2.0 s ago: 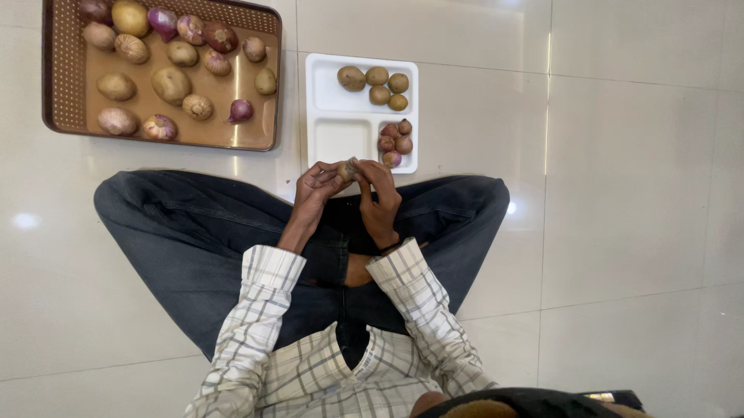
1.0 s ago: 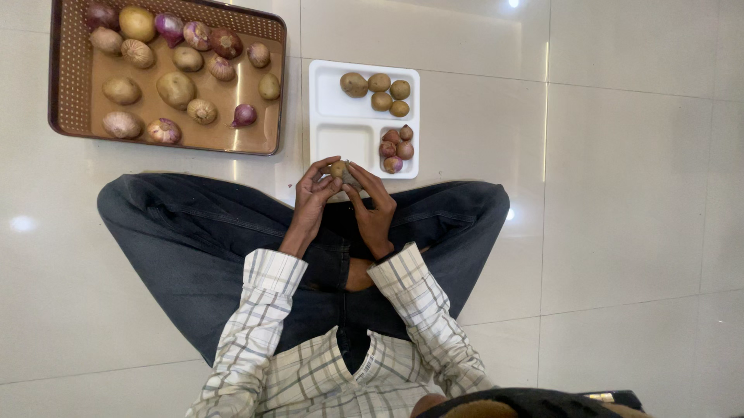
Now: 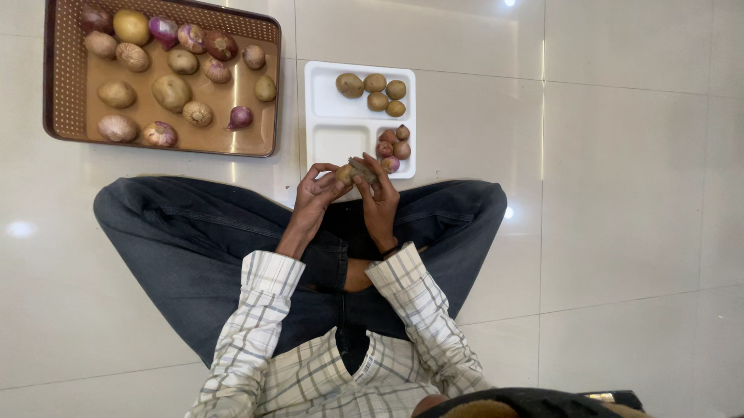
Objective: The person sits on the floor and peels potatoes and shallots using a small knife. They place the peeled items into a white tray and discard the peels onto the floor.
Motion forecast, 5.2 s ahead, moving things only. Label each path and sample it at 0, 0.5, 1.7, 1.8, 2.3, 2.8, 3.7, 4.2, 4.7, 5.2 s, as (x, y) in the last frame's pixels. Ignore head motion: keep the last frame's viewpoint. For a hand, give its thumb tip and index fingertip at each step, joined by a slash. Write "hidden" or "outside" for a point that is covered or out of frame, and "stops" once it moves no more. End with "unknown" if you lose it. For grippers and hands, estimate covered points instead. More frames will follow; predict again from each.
small grey-brown scrubbing cloth: (362, 171) (357, 175) (355, 177) (352, 174) (357, 178) (357, 180) (351, 190) (355, 188) (352, 189) (365, 177)
right hand: (355, 178)/(363, 155) (355, 180)/(357, 161) (355, 178)/(354, 167) (351, 182)/(349, 172) (352, 178)/(357, 167) (351, 181)/(360, 168) (340, 188)/(348, 177) (348, 183)/(356, 172) (343, 186)/(353, 174) (359, 176)/(367, 157)

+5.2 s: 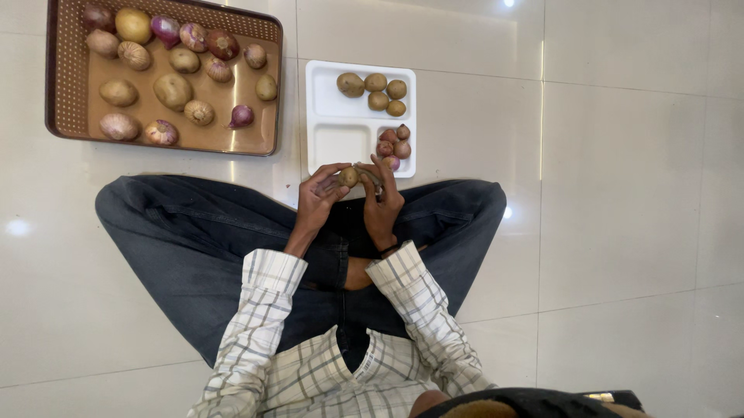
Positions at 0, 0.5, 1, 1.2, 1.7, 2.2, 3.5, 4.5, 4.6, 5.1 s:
small brown potato: (349, 176) (345, 172) (350, 174) (344, 170) (340, 170) stops
small grey-brown scrubbing cloth: (369, 178) (367, 178) (370, 177) (364, 177) (357, 185) (366, 182) (354, 184) (355, 186) (362, 179) (358, 185)
left hand: (351, 189)/(349, 165) (344, 182)/(343, 161) (345, 183)/(342, 160) (340, 176)/(341, 160) (334, 182)/(337, 159) (335, 178)/(337, 159) (333, 174)/(333, 154) (338, 178)/(335, 156) (339, 181)/(334, 157) (338, 174)/(334, 154)
right hand: (363, 177)/(371, 158) (361, 177)/(367, 161) (361, 176)/(366, 161) (357, 178)/(361, 165) (353, 183)/(352, 174) stops

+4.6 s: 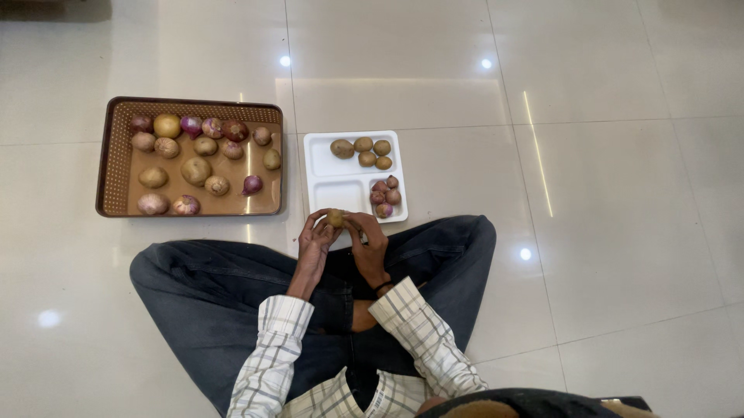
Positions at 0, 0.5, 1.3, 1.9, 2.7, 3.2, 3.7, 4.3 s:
small brown potato: (335, 218) (335, 217) (337, 215) (338, 215) (363, 216) (363, 228) (367, 234) (372, 232)
small grey-brown scrubbing cloth: (352, 228) (349, 233) (349, 234) (352, 231) (339, 230) (334, 222) (338, 232) (342, 231)
right hand: (347, 226)/(348, 218) (342, 232)/(345, 221) (340, 229)/(341, 220) (345, 231)/(344, 222) (373, 214)/(353, 214) (363, 231)/(355, 213) (345, 233)/(349, 229) (352, 231)/(355, 226)

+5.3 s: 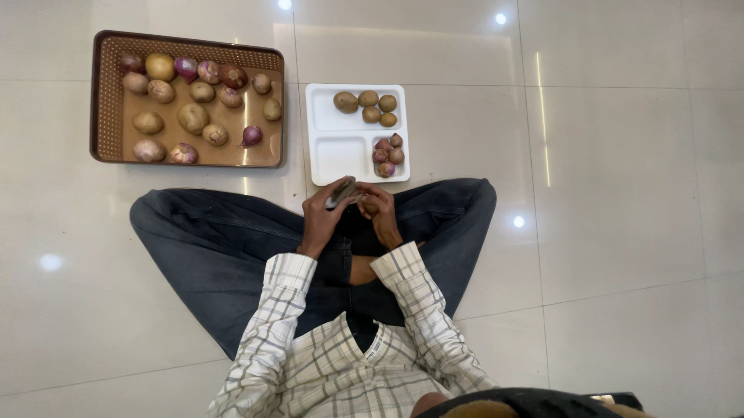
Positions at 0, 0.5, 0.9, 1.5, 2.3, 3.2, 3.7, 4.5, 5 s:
small brown potato: (370, 207) (362, 190) (357, 187) (354, 188) (351, 193) (353, 195) (358, 191) (355, 188) (354, 186)
left hand: (351, 197)/(345, 178) (336, 188)/(328, 184) (339, 193)/(336, 179) (343, 198)/(343, 182) (340, 200)/(343, 180) (343, 201)/(346, 181) (345, 202)/(351, 186) (344, 202)/(352, 185) (340, 197)/(344, 180)
right hand: (365, 197)/(355, 186) (361, 198)/(356, 178) (358, 191)/(351, 179) (355, 193)/(351, 183) (352, 196)/(349, 184) (354, 197)/(352, 183) (356, 195)/(353, 178) (348, 201)/(345, 184) (358, 191)/(352, 175)

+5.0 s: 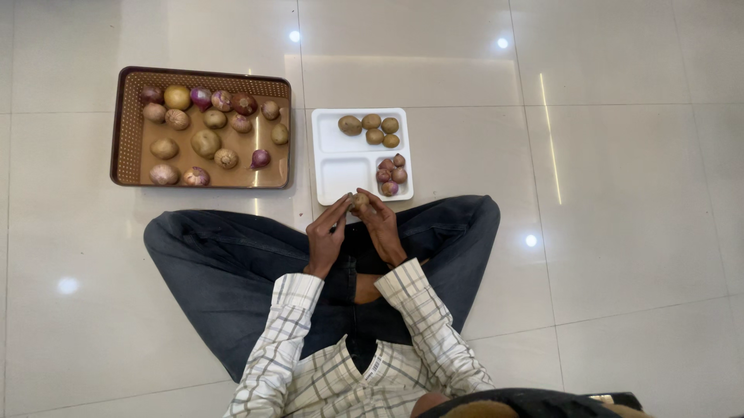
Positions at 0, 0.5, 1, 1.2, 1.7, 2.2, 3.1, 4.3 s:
right hand: (363, 207)/(358, 191) (356, 212)/(353, 194) (357, 212)/(365, 198) (354, 213)/(364, 199) (350, 215)/(355, 199) (357, 209)/(359, 196) (372, 196)/(354, 189) (349, 211)/(349, 194)

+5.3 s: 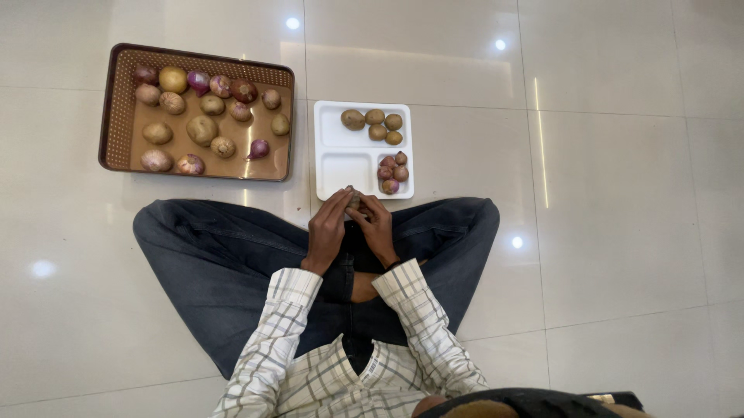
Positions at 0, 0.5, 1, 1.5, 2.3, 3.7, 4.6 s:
right hand: (350, 212)/(354, 191) (354, 210)/(359, 192) (355, 211)/(362, 191) (356, 211)/(361, 196) (354, 212)/(360, 196) (361, 209)/(358, 199) (369, 200)/(361, 188)

